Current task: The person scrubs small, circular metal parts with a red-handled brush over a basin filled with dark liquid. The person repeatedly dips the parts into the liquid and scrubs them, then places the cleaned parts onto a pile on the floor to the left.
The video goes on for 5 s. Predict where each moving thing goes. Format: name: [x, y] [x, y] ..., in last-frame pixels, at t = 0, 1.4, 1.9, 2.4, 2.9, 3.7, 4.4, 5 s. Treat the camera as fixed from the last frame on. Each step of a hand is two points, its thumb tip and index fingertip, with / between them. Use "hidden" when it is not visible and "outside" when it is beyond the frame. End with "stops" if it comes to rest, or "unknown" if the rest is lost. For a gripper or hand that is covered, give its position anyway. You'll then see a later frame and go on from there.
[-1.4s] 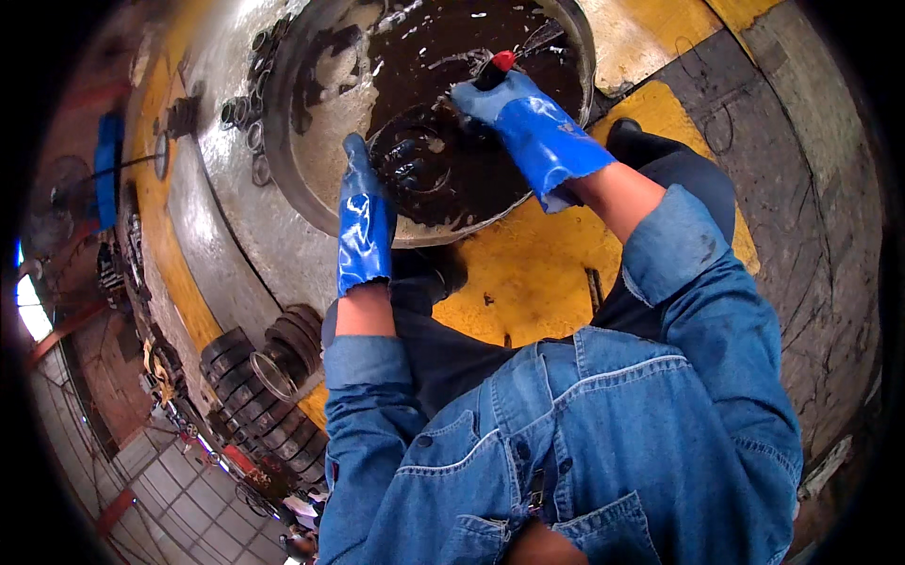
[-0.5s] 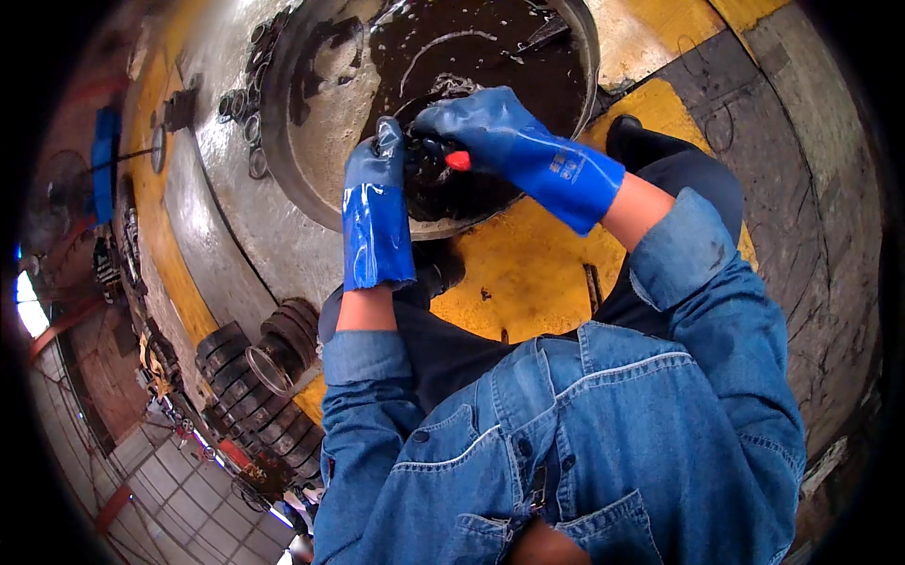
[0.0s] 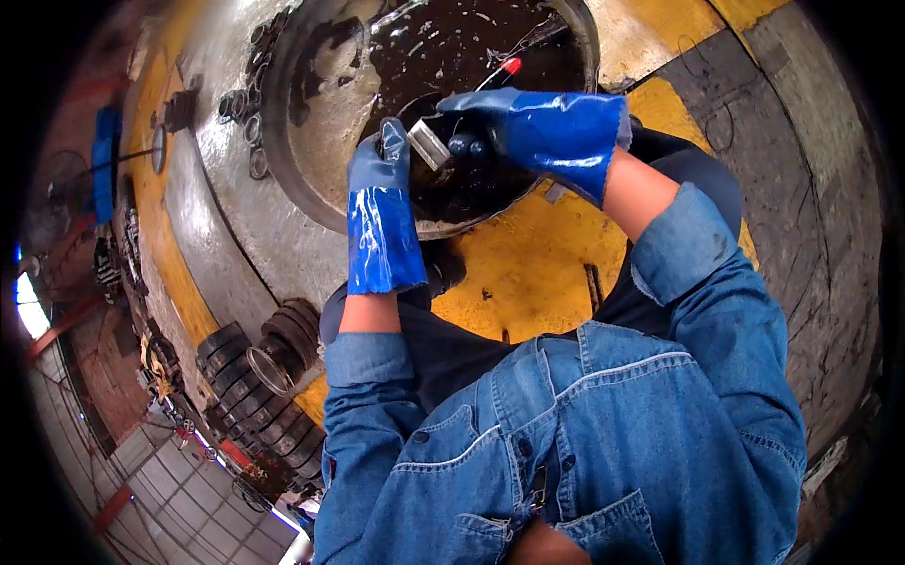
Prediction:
red-tipped black brush: [460, 120] [463, 99] [459, 123] [437, 120] [460, 116] [443, 80] [486, 77] [462, 123]
dark metal plate with round hole: [431, 148] [389, 126] [395, 134] [383, 141] [383, 143] [420, 158] [374, 135] [327, 134]
left hand: [394, 119]/[391, 148] [388, 134]/[384, 122] [395, 130]/[389, 119] [354, 165]/[353, 139] [347, 170]/[340, 137] [357, 139]/[372, 131] [355, 146]/[336, 121] [322, 159]/[307, 118]
right hand: [450, 133]/[437, 117] [458, 105]/[460, 100] [450, 130]/[452, 134] [425, 122]/[427, 130] [450, 117]/[460, 120] [431, 82]/[425, 95] [464, 83]/[478, 94] [471, 127]/[466, 104]

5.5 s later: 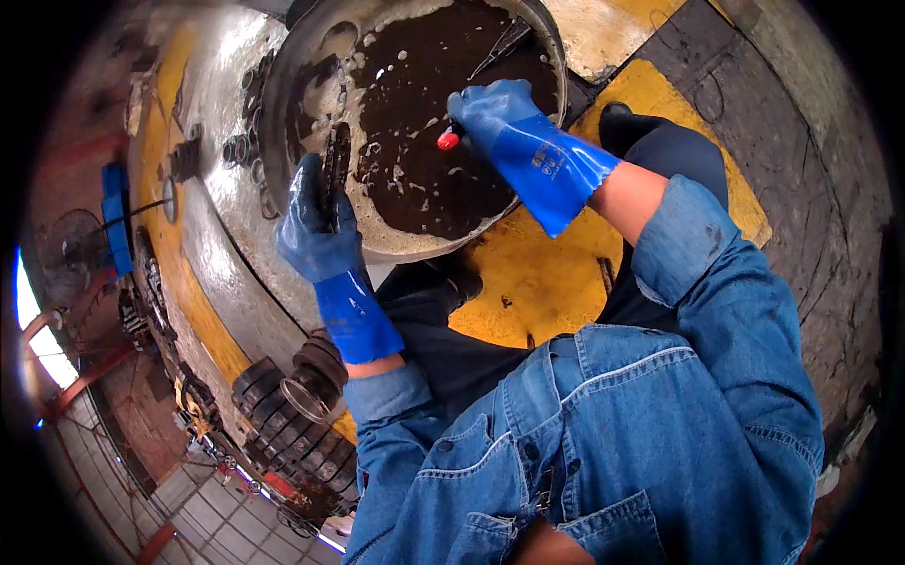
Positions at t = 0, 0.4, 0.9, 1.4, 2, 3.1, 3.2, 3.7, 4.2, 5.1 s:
red-tipped black brush: [455, 133] [456, 130] [457, 130] [445, 123] [439, 115] [437, 115] [437, 115] [435, 115] [438, 115] [488, 94]
dark metal plate with round hole: [337, 169] [339, 171] [342, 172] [370, 172] [381, 173] [397, 173] [400, 173] [406, 173] [413, 174] [160, 128]
left hand: [334, 189]/[312, 157] [339, 189]/[316, 157] [341, 188]/[320, 157] [363, 192]/[357, 152] [369, 198]/[371, 150] [382, 201]/[386, 151] [385, 198]/[390, 150] [391, 203]/[396, 151] [397, 202]/[407, 150] [134, 168]/[118, 177]
right hand: [473, 134]/[464, 112] [471, 131]/[463, 114] [472, 134]/[464, 112] [463, 129]/[458, 108] [463, 117]/[458, 103] [462, 116]/[455, 102] [462, 117]/[455, 103] [461, 116]/[454, 102] [464, 116]/[457, 101] [464, 106]/[472, 94]

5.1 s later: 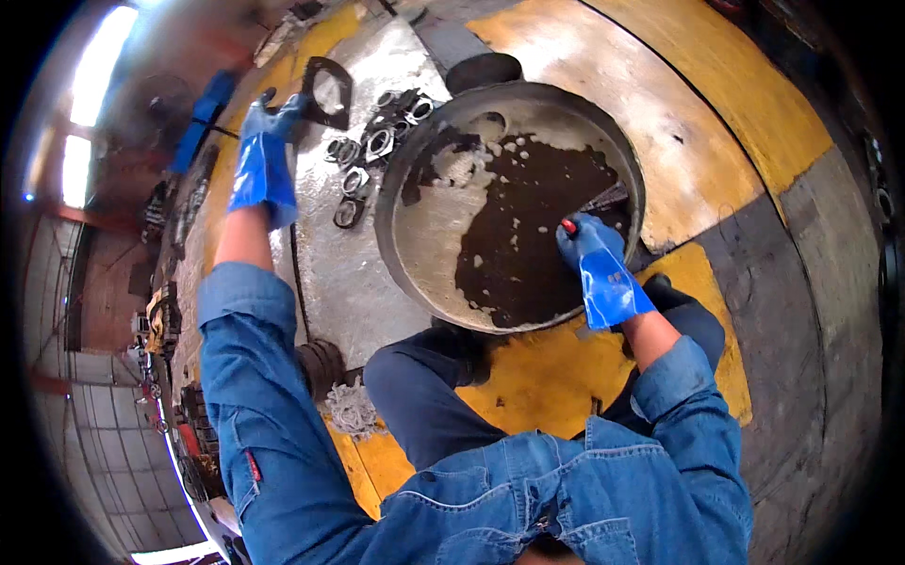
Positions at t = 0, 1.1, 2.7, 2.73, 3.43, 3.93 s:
red-tipped black brush: [574, 230] [555, 255] [538, 228] [542, 226] [519, 261] [519, 246]
dark metal plate with raised ring: [450, 161] [448, 162] [493, 272] [492, 271] [487, 255] [483, 260]
left hand: [289, 105]/[268, 99] [462, 194]/[443, 174] [455, 239]/[470, 252] [455, 239]/[470, 253] [448, 239]/[476, 246] [448, 235]/[473, 234]
right hand: [553, 232]/[562, 224] [557, 259]/[564, 249] [522, 230]/[520, 238] [526, 224]/[524, 235] [499, 258]/[504, 268] [505, 238]/[502, 251]

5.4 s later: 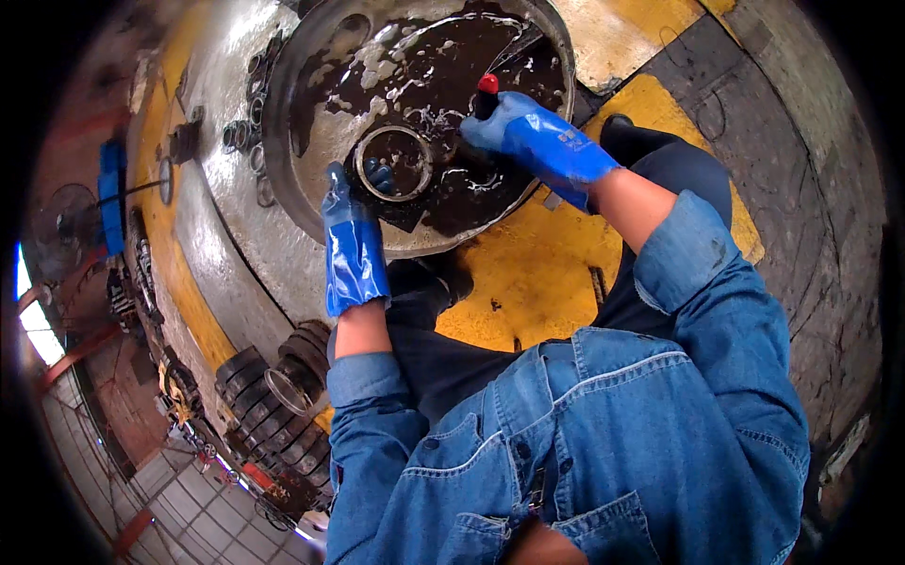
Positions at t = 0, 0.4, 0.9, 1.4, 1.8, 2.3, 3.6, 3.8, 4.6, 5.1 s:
red-tipped black brush: [481, 113] [424, 119] [471, 97] [457, 171] [441, 178] [447, 159] [445, 160] [454, 129] [459, 133] [432, 154]
dark metal plate with raised ring: [392, 164] [413, 172] [412, 164] [404, 168] [418, 170] [432, 178] [424, 174] [418, 182] [423, 168] [416, 177]
left hand: [331, 166]/[365, 158] [363, 160]/[393, 168] [354, 158]/[391, 165] [363, 166]/[390, 160] [363, 148]/[391, 155] [390, 152]/[401, 169] [381, 149]/[395, 163] [396, 155]/[398, 166] [404, 161]/[420, 144] [419, 180]/[436, 174]
right hand: [465, 123]/[479, 129] [399, 135]/[412, 137] [439, 102]/[459, 111] [445, 174]/[461, 182] [431, 169]/[413, 154] [443, 172]/[428, 171] [435, 169]/[429, 181] [444, 136]/[439, 143] [439, 142]/[443, 143] [432, 162]/[447, 161]

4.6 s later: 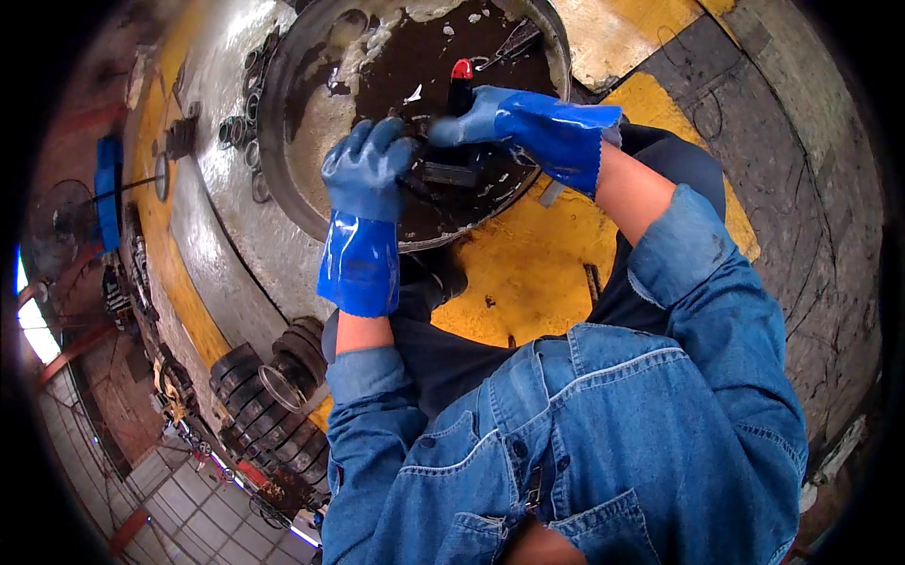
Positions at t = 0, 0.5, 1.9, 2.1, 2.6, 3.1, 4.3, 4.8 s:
red-tipped black brush: [455, 127] [428, 149] [434, 161] [444, 143] [436, 170] [449, 143] [429, 160] [450, 143]
dark metal plate with raised ring: [419, 162] [411, 171] [407, 181] [408, 181] [408, 172] [416, 162] [404, 176] [418, 177]
left hand: [400, 155]/[415, 138] [414, 174]/[431, 168] [417, 126]/[420, 151] [417, 129]/[420, 155] [427, 202]/[405, 188] [389, 161]/[395, 161] [409, 132]/[408, 144] [447, 209]/[419, 185]
right hand: [434, 136]/[438, 137] [427, 156]/[443, 156] [447, 180]/[450, 165] [442, 163]/[448, 159] [445, 182]/[448, 168] [442, 164]/[453, 156] [449, 177]/[454, 168] [443, 166]/[446, 163]

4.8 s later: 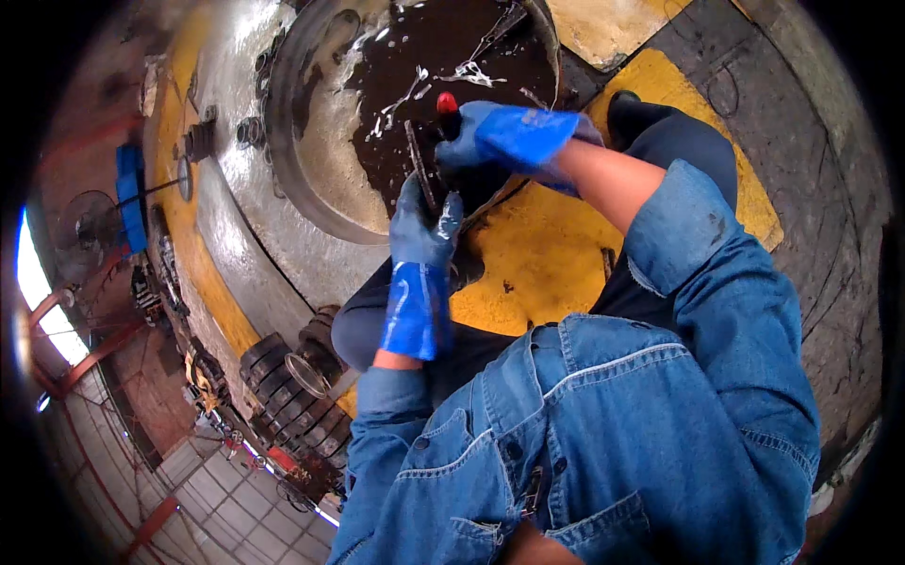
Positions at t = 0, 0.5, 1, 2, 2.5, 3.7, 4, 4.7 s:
red-tipped black brush: [450, 131] [440, 115] [422, 149] [425, 115] [423, 110] [411, 103] [413, 103] [439, 79]
dark metal plate with raised ring: [421, 167] [413, 163] [409, 192] [415, 172] [415, 165] [414, 168] [416, 168] [419, 157]
left hand: [451, 197]/[423, 174] [388, 143]/[386, 146] [378, 150]/[388, 158] [369, 136]/[395, 142] [369, 133]/[393, 140] [370, 129]/[390, 140] [375, 127]/[393, 139] [361, 132]/[385, 141]
right hand: [443, 155]/[448, 152] [440, 117]/[449, 111] [417, 154]/[415, 140] [409, 133]/[422, 142] [405, 118]/[422, 135] [393, 109]/[405, 108] [396, 99]/[407, 108] [418, 78]/[438, 87]

